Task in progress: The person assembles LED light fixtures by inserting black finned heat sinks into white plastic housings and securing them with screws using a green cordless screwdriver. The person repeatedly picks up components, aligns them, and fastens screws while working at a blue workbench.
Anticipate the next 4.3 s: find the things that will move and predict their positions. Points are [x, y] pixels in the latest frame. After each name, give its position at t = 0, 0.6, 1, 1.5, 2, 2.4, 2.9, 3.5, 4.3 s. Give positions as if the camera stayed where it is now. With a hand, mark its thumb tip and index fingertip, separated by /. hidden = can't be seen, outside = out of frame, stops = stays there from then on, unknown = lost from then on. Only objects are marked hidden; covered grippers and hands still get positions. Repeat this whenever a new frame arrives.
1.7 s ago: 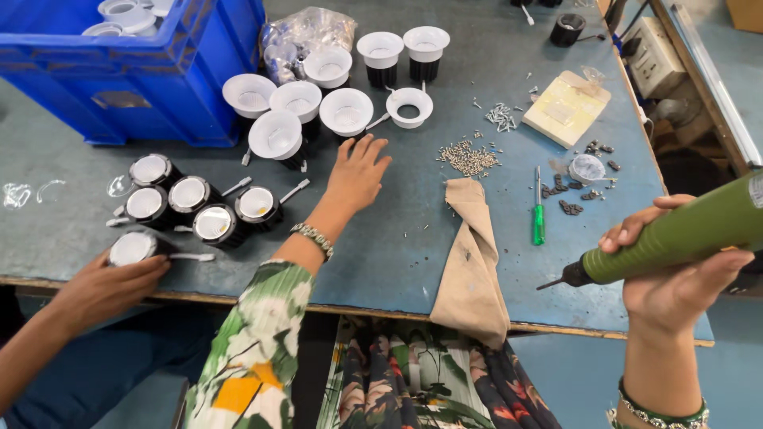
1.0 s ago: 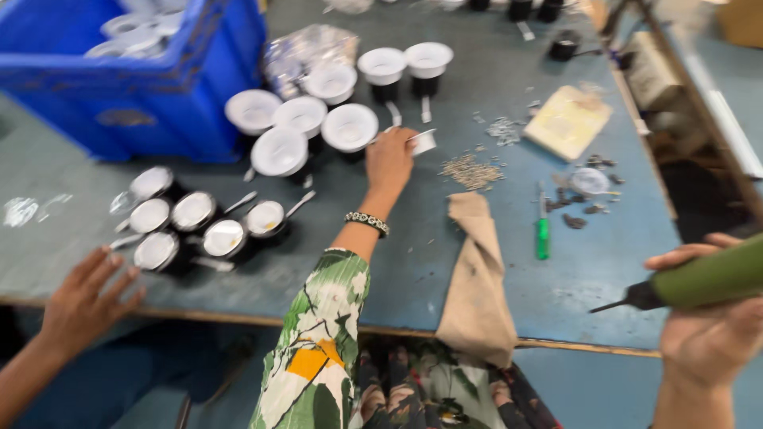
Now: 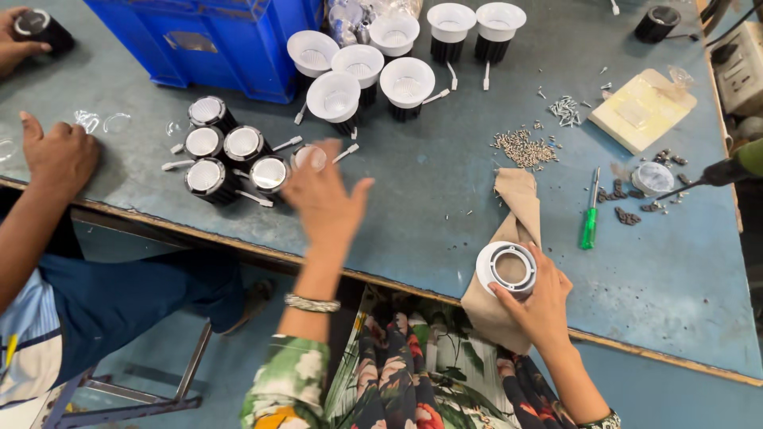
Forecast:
white plastic housing: [507, 269] [540, 253] [540, 253] [540, 253] [540, 253] [540, 253] [540, 253] [521, 261] [516, 260]
black finned LED heat sink: [310, 163] [487, 265] [542, 313] [539, 311] [544, 310] [540, 313] [562, 257] [580, 255] [551, 259]
left hand: [371, 182]/[331, 145] [486, 300]/[490, 233] [549, 343]/[561, 270] [549, 327]/[549, 273] [536, 334]/[554, 268] [537, 351]/[549, 269] [555, 292]/[542, 223] [502, 289]/[519, 228] [515, 302]/[515, 223]
right hand: [491, 288]/[531, 246] [481, 323]/[535, 264] [507, 327]/[557, 282] [499, 332]/[549, 287] [501, 336]/[552, 286] [514, 341]/[573, 294] [574, 289]/[586, 242] [579, 286]/[606, 226] [548, 287]/[567, 227]

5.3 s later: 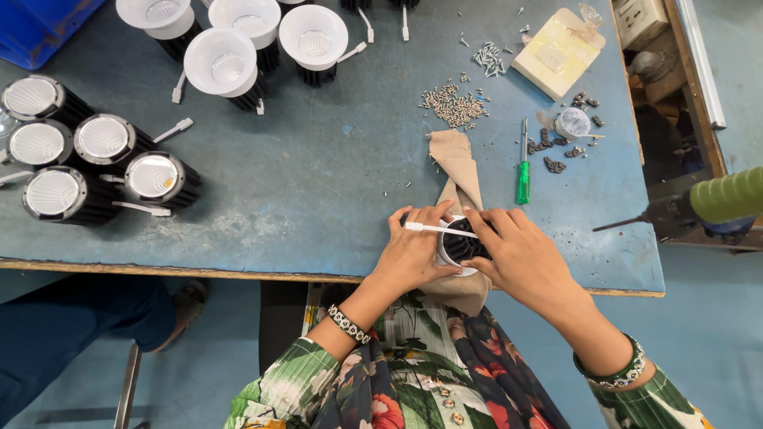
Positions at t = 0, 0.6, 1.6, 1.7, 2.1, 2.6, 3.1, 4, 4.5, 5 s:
green electric screwdriver: [725, 198] [725, 198] [725, 198] [725, 198] [725, 198] [725, 198] [725, 198] [744, 241] [621, 318] [733, 303]
white plastic housing: [455, 248] [466, 254] [478, 256] [476, 256] [469, 256] [461, 253] [453, 258] stops
black finned LED heat sink: [465, 241] [469, 242] [455, 253] [456, 254] [456, 257] [464, 255] stops
left hand: [463, 274]/[451, 202] [461, 275]/[460, 214] [468, 285]/[468, 228] [468, 286]/[468, 228] [475, 290]/[476, 231] [457, 294]/[465, 217] [400, 191]/[394, 183] [375, 209]/[375, 202] [422, 288]/[406, 256] [382, 180]/[383, 172]
right hand: [470, 267]/[469, 208] [463, 287]/[512, 213] [449, 282]/[494, 226] [449, 283]/[492, 227] [453, 289]/[493, 232] [454, 290]/[502, 232] [686, 219]/[743, 196] outside outside/[695, 242] outside/[760, 242]

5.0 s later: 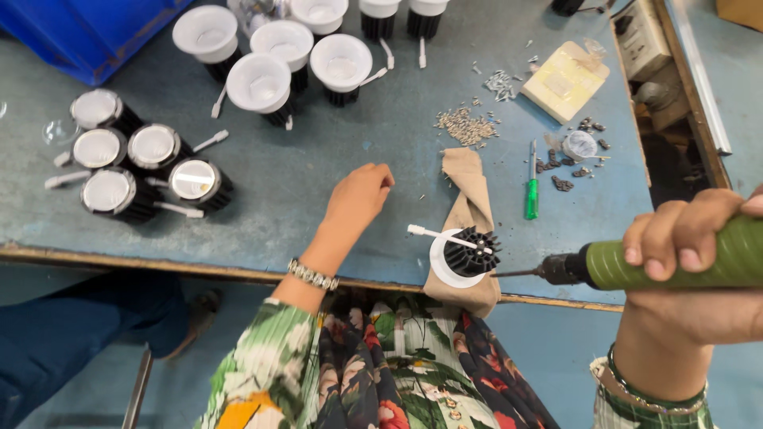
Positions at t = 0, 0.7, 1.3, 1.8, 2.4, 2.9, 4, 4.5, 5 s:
green electric screwdriver: [674, 260] [723, 254] [729, 250] [654, 246] [647, 262] [643, 258] [567, 186] [543, 185] [528, 174]
left hand: [386, 188]/[387, 180] [460, 150]/[459, 143] [483, 138]/[482, 135] [433, 275]/[434, 265] [434, 282]/[433, 258] [436, 281]/[438, 257] [456, 299]/[436, 210] [457, 288]/[463, 227] [456, 285]/[461, 226]
right hand: outside/[727, 233] outside/[726, 246] outside/[745, 236] outside/[709, 227] outside/[707, 242] outside/[699, 232] [678, 197]/[581, 164] [638, 208]/[550, 170] [616, 178]/[533, 163]

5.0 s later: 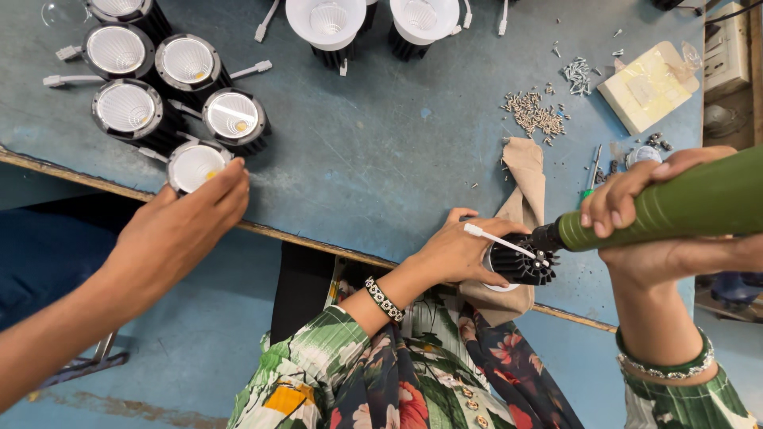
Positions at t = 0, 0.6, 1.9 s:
green electric screwdriver: [662, 209] [663, 216] outside
white plastic housing: [501, 262] [501, 263] [484, 256]
black finned LED heat sink: [522, 259] [521, 262] [494, 249]
left hand: [503, 290]/[525, 231] [507, 289]/[524, 231] [511, 118]/[511, 114]
right hand: outside/[660, 194] outside/[641, 198] outside

